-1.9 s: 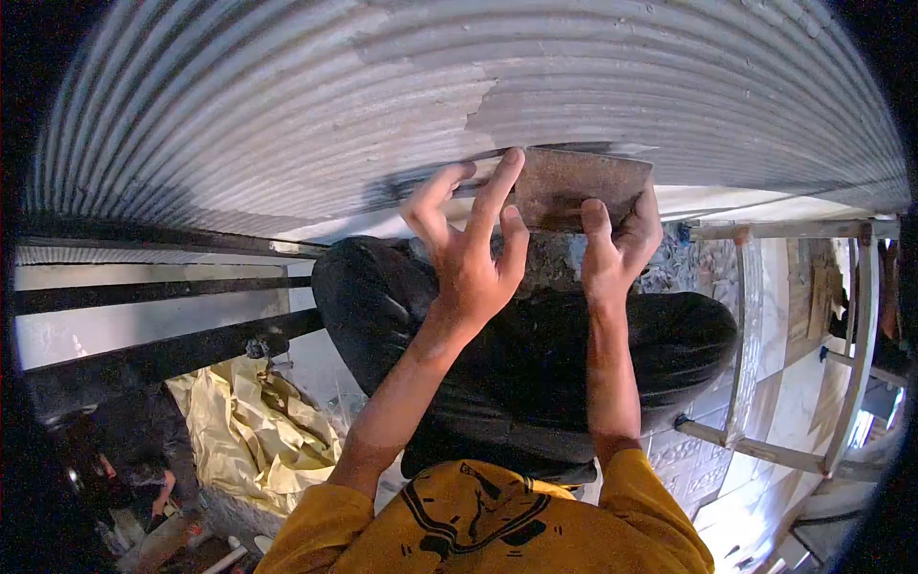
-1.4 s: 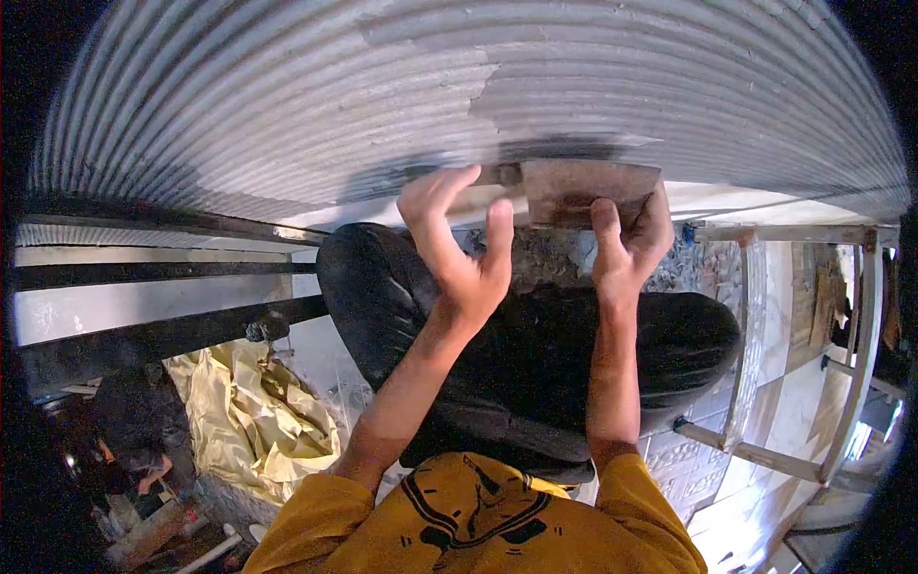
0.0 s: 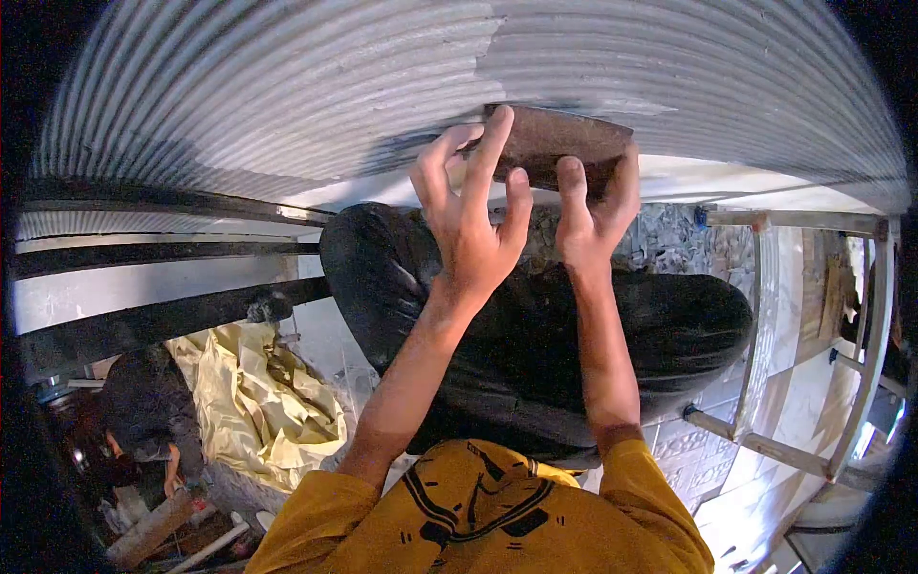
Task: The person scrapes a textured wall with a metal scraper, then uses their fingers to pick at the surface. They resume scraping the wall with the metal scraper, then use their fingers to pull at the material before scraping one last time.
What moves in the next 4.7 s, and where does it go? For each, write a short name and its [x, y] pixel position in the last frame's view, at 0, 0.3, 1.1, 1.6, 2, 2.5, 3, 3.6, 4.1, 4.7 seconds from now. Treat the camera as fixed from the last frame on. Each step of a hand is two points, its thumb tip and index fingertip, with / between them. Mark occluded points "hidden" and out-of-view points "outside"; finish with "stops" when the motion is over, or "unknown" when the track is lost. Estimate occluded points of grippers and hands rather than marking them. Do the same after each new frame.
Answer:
wide rusty metal scraper: [556, 145] [573, 152] [581, 149] [567, 165] [566, 156] [562, 155] [544, 156] [545, 157] [540, 163] [556, 147]
small gray scraper blade: [470, 146] [497, 166] [511, 153] [493, 172] hidden hidden hidden hidden [464, 165] [478, 146]
left hand: [516, 172]/[502, 118] [522, 176]/[506, 133] [538, 156]/[508, 127] [521, 182]/[493, 148] [522, 170]/[497, 127] [515, 165]/[503, 127] [500, 164]/[500, 125] [497, 158]/[522, 111] [485, 160]/[468, 138] [503, 132]/[495, 104]
right hand: [568, 157]/[584, 137] [586, 163]/[601, 145] [594, 154]/[607, 143] [580, 177]/[588, 166] [579, 169]/[587, 157] [574, 170]/[583, 149] [550, 175]/[561, 145] [537, 173]/[556, 141] [542, 181]/[563, 153] [557, 167]/[578, 143]

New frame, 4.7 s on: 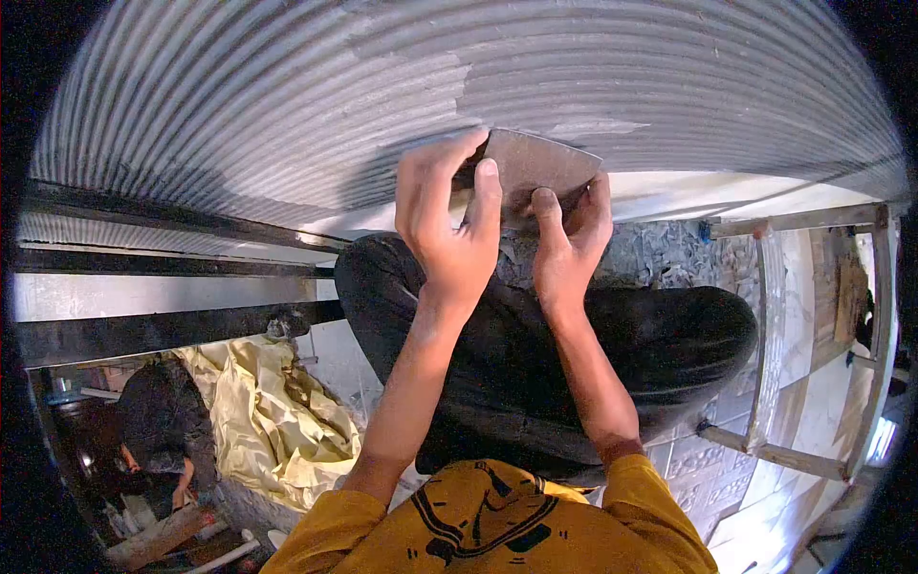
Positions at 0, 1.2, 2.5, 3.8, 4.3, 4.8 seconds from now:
wide rusty metal scraper: [536, 171] [551, 175] [583, 195] [464, 177] [472, 174] [475, 183]
small gray scraper blade: [465, 175] [467, 182] [487, 125] hidden hidden hidden
left hand: [486, 161]/[477, 137] [494, 158]/[482, 147] [480, 131]/[496, 159] [440, 130]/[429, 123] [454, 123]/[444, 113] [456, 119]/[453, 107]
right hand: [541, 190]/[561, 166] [552, 189]/[573, 162] [596, 203]/[620, 178] [495, 124]/[504, 101] [503, 120]/[516, 96] [509, 121]/[505, 84]

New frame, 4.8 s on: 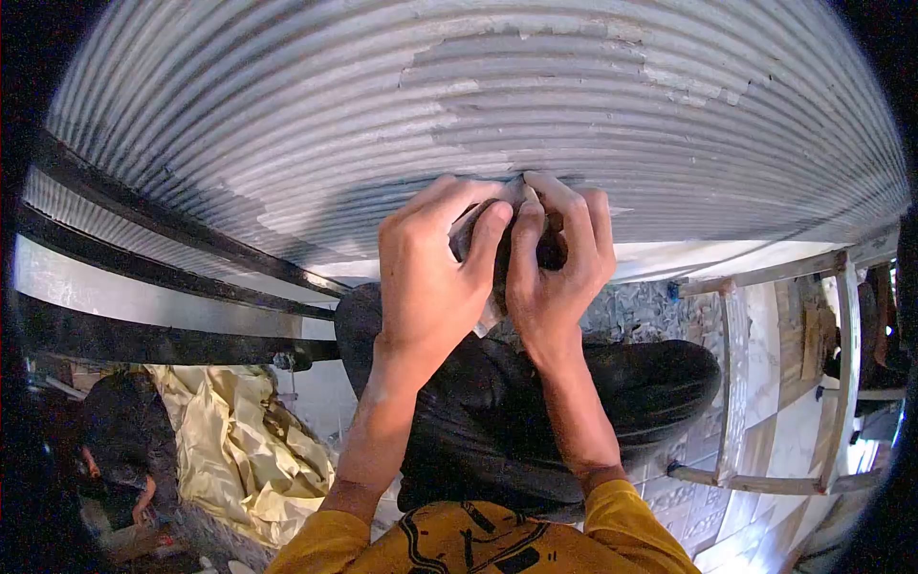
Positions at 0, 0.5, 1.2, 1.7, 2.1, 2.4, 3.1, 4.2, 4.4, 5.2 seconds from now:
wide rusty metal scraper: [506, 255] [532, 271] [514, 253] [516, 267] [488, 270] [439, 257] [436, 239] [416, 251] [419, 248] [432, 234]
left hand: [500, 206]/[497, 194] [525, 227]/[526, 214] [504, 211]/[501, 199] [507, 233]/[505, 219] [470, 231]/[459, 221] [419, 211]/[411, 191] [408, 202]/[409, 170] [398, 211]/[403, 184] unknown
right hand: [534, 209]/[536, 181] [558, 223]/[565, 200] [537, 198]/[537, 176] [539, 220]/[552, 205] [566, 199]/[580, 195] [514, 231]/[537, 207] [480, 187]/[480, 161] [460, 163]/[503, 151] [466, 155]/[497, 161] [471, 187]/[482, 152]

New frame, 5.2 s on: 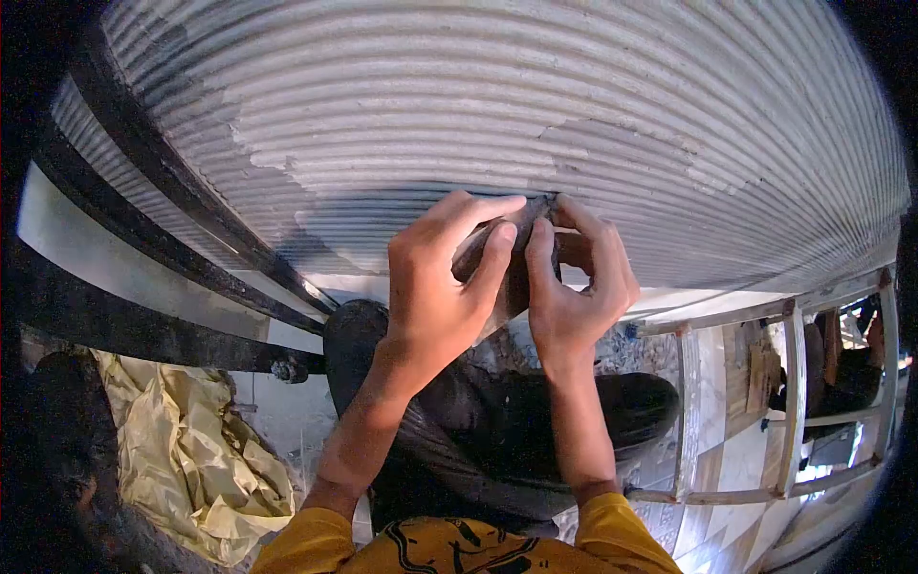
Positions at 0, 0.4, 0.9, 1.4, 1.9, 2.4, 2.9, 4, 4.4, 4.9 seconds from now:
wide rusty metal scraper: [515, 263] [512, 263] [512, 279] [487, 274] [505, 284] [480, 296] [525, 284] [545, 251] [547, 256] [533, 265]
left hand: [508, 224]/[516, 200] [510, 221]/[517, 197] [507, 243]/[518, 222] [470, 232]/[478, 209] [496, 242]/[501, 218] [470, 252]/[475, 227] [520, 254]/[526, 232] [549, 228]/[563, 209] [553, 230]/[565, 212] [526, 240]/[537, 224]
right hand: [543, 228]/[564, 203] [541, 225]/[556, 202] [543, 240]/[561, 220] [557, 200]/[573, 209] [558, 204]/[578, 214] [595, 248]/[603, 261] [638, 305]/[637, 317] [556, 234]/[574, 222] [567, 236]/[581, 221] [561, 221]/[584, 233]

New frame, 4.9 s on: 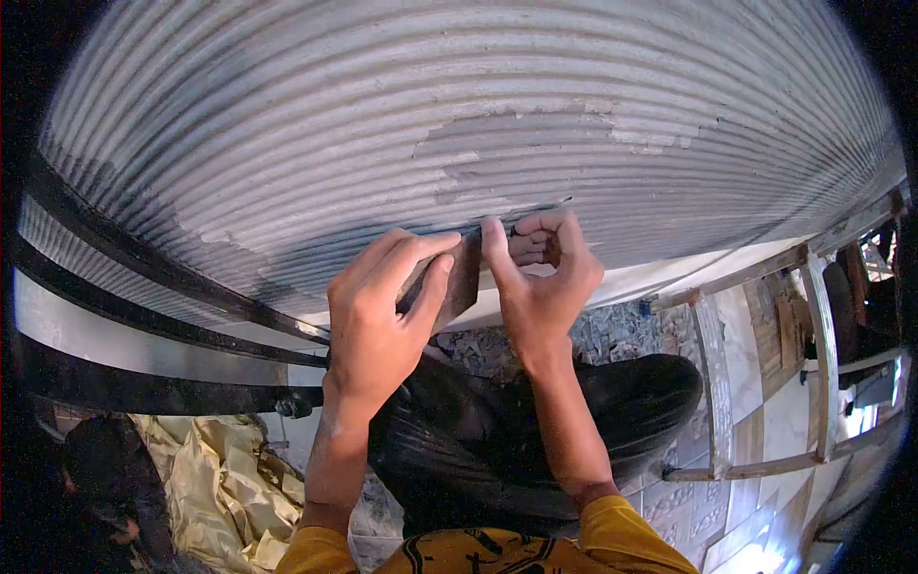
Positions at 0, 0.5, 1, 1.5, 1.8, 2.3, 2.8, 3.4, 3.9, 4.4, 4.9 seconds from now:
wide rusty metal scraper: [455, 283] [464, 283] [476, 282] [482, 301] [480, 295] [484, 293] [493, 295] [467, 297] [443, 335] [429, 370] [429, 374]
left hand: [444, 258]/[449, 240] [453, 257]/[454, 238] [464, 251]/[466, 233] [472, 267]/[474, 251] [470, 257]/[469, 239] [472, 256]/[469, 237] [479, 264]/[478, 245] [447, 265]/[444, 248] [421, 308]/[418, 294] [415, 352]/[414, 343] [420, 359]/[418, 350]
right hand: [493, 225]/[522, 231] [505, 247]/[521, 240] [506, 243]/[512, 226] [519, 261]/[525, 245] [516, 238]/[524, 221] [517, 235]/[521, 222] [531, 242]/[530, 228] [517, 231]/[523, 213] [519, 222]/[525, 215] [494, 252]/[502, 256] [494, 240]/[500, 229]

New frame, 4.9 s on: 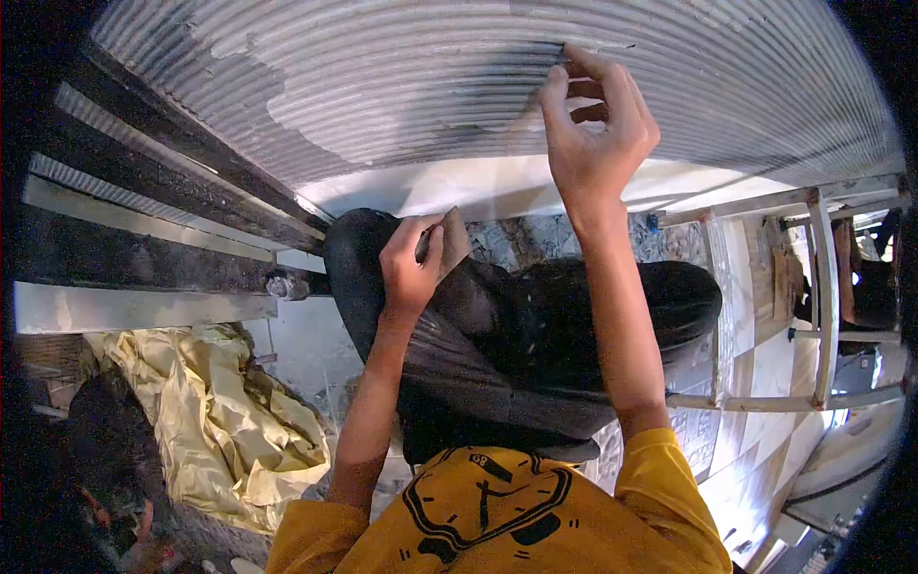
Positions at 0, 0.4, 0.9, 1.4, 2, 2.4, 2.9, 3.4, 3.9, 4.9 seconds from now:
wide rusty metal scraper: [449, 244] [456, 243] [449, 247] [481, 179] [499, 80] stops
left hand: [439, 226]/[438, 216] [446, 228]/[444, 217] [430, 226]/[427, 216] [450, 156]/[439, 143] [470, 59]/[448, 24] [475, 61]/[449, 25] [473, 58]/[446, 28] [475, 49]/[447, 20] [472, 56]/[450, 25] [476, 53]/[452, 13]
right hand: [558, 67]/[567, 56] [561, 52]/[568, 56] [566, 59]/[574, 53] [554, 80]/[563, 67] [535, 54]/[528, 27] [533, 55]/[531, 28] [532, 49]/[532, 27] [536, 48]/[536, 30] [536, 48]/[532, 27] [538, 60]/[532, 17]

